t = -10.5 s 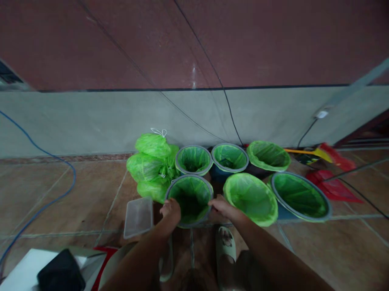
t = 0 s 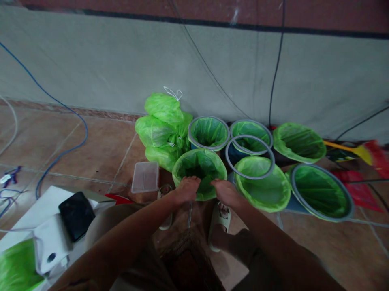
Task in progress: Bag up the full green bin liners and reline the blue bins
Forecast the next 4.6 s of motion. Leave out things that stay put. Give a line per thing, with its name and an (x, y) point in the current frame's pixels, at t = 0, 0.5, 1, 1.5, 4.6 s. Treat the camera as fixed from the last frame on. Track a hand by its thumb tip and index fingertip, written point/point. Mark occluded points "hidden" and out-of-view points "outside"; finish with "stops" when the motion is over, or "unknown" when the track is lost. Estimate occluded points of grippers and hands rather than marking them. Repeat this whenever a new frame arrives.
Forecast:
left hand: (199, 197)/(200, 188) (194, 199)/(193, 200) (194, 204)/(196, 204) (196, 204)/(196, 203) (201, 207)/(206, 194)
right hand: (216, 190)/(211, 189) (209, 199)/(207, 202) (215, 194)/(213, 196) (210, 201)/(208, 202) (219, 193)/(217, 194)

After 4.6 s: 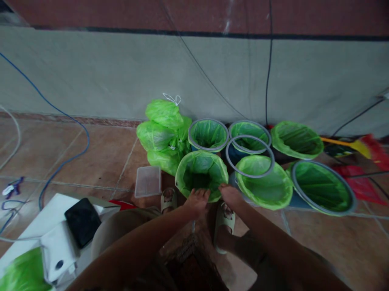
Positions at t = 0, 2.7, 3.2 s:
grey plastic bin ring: (250, 156) (201, 165) (179, 138)
left hand: (205, 207)/(209, 194) (176, 161)/(177, 170) (157, 134)/(159, 135)
right hand: (221, 193)/(219, 194) (226, 174)/(225, 171) (219, 161)/(216, 164)

